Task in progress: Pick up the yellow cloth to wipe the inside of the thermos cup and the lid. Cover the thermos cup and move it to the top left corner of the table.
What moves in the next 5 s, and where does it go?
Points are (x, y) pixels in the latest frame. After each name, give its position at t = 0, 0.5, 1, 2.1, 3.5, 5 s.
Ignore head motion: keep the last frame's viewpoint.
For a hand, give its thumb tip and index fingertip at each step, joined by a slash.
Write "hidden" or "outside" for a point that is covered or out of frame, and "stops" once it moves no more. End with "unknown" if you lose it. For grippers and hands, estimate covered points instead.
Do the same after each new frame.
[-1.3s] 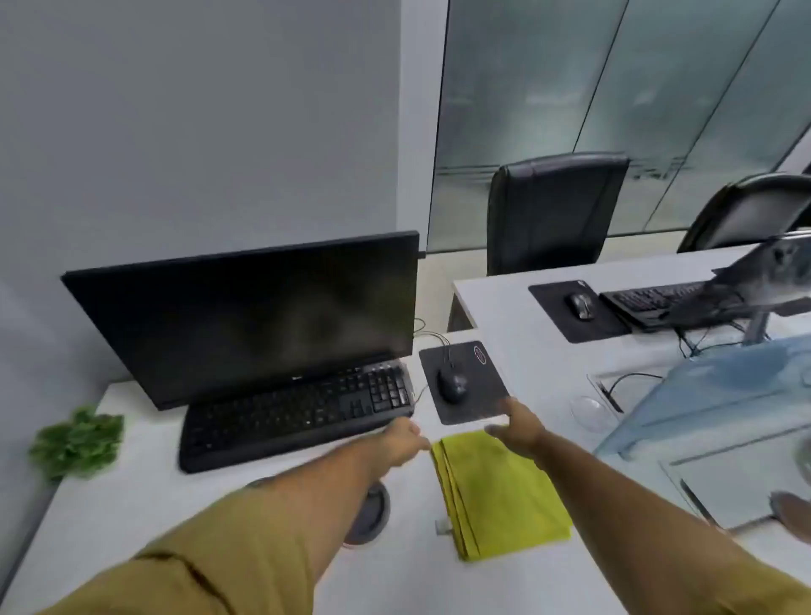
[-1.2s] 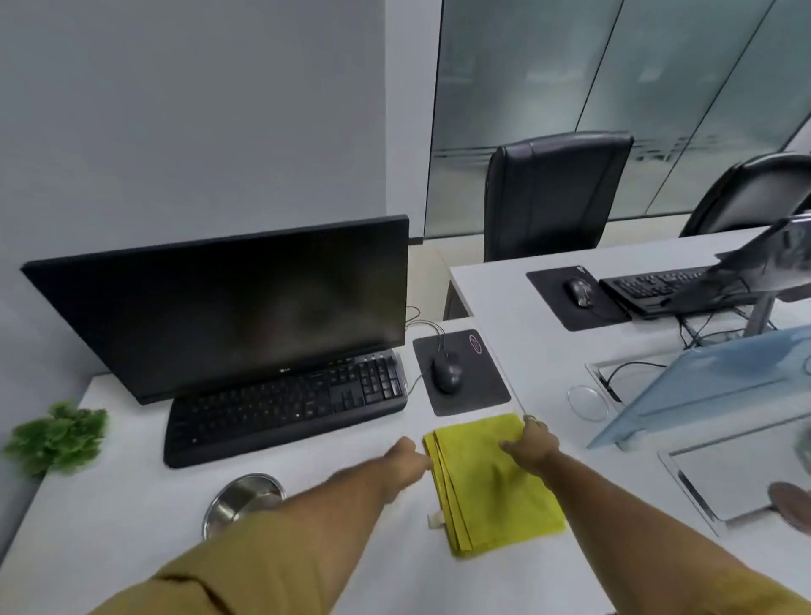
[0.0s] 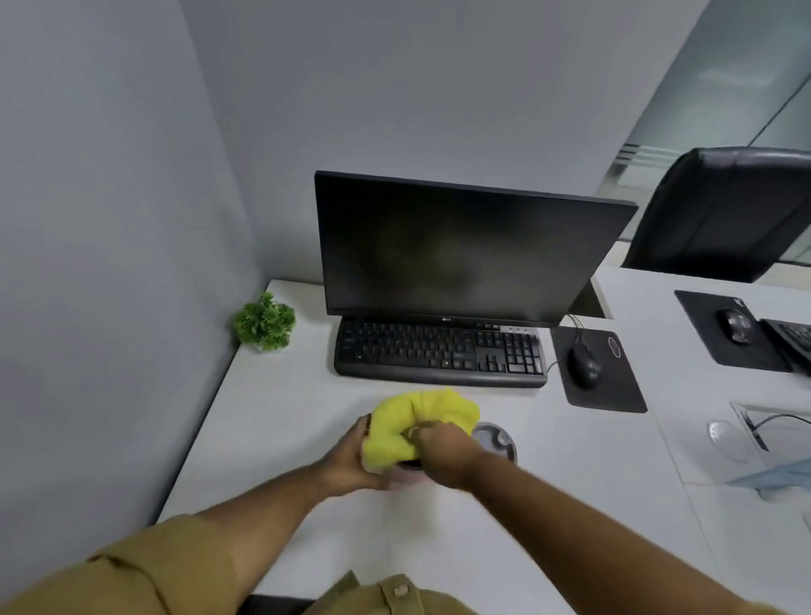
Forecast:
yellow cloth: (416, 418) (412, 430) (414, 435) (489, 450) (622, 442) (622, 442)
pink steel thermos cup: (405, 473) (407, 439) hidden (424, 444) (418, 448) (273, 407)
pink and white thermos lid: (493, 444) (493, 444) (493, 444) (475, 465) (457, 408) (268, 385)
left hand: (395, 495)/(389, 428) (422, 482)/(399, 411) (417, 486)/(401, 419) (490, 512)/(487, 470) (461, 454)/(412, 365) (295, 429)/(246, 387)
right hand: (416, 445)/(414, 442) (401, 456)/(396, 450) (397, 410)/(401, 413) (513, 455)/(500, 448) (444, 439)/(452, 375) (269, 368)/(290, 360)

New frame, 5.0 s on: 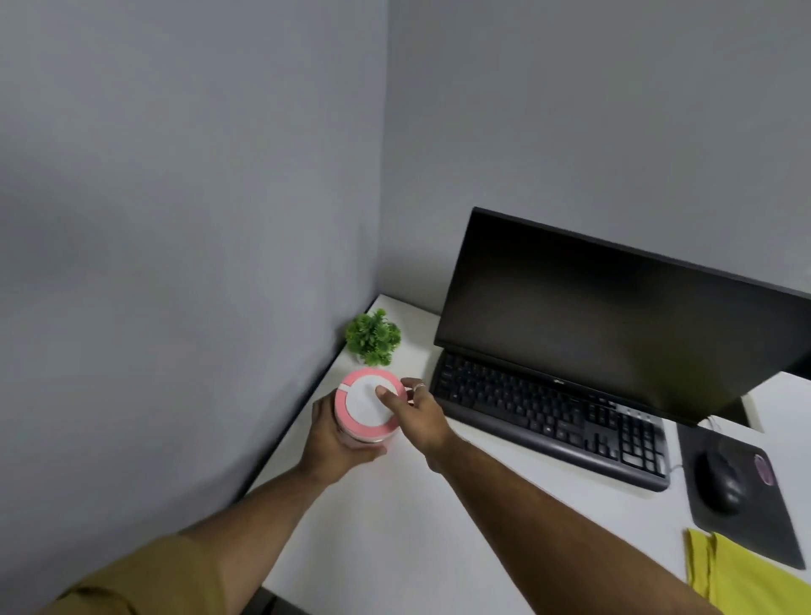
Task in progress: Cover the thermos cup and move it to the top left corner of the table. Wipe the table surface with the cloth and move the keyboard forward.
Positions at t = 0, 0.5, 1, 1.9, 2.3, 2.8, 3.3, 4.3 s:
yellow cloth: (748, 580) (748, 580) (748, 580) (411, 517) (579, 532) outside outside outside
pink steel thermos cup: (367, 426) (348, 417) stops
pink and white thermos lid: (370, 403) (343, 396) stops
black keyboard: (549, 417) (549, 417) (549, 417) (549, 417) (549, 417) (549, 417) (541, 413) (518, 515)
left hand: (386, 457)/(346, 398) (364, 466)/(315, 441) (478, 464)/(473, 444) (441, 435)/(444, 420) (436, 423)/(441, 409) (458, 433)/(464, 419) (450, 382)/(440, 368) (432, 487)/(414, 469)
right hand: (380, 389)/(396, 384) (361, 402)/(387, 388) (547, 453)/(555, 435) (399, 521)/(411, 478) (563, 528)/(571, 487) outside/(733, 594) (632, 450)/(641, 444) (614, 566)/(633, 546)

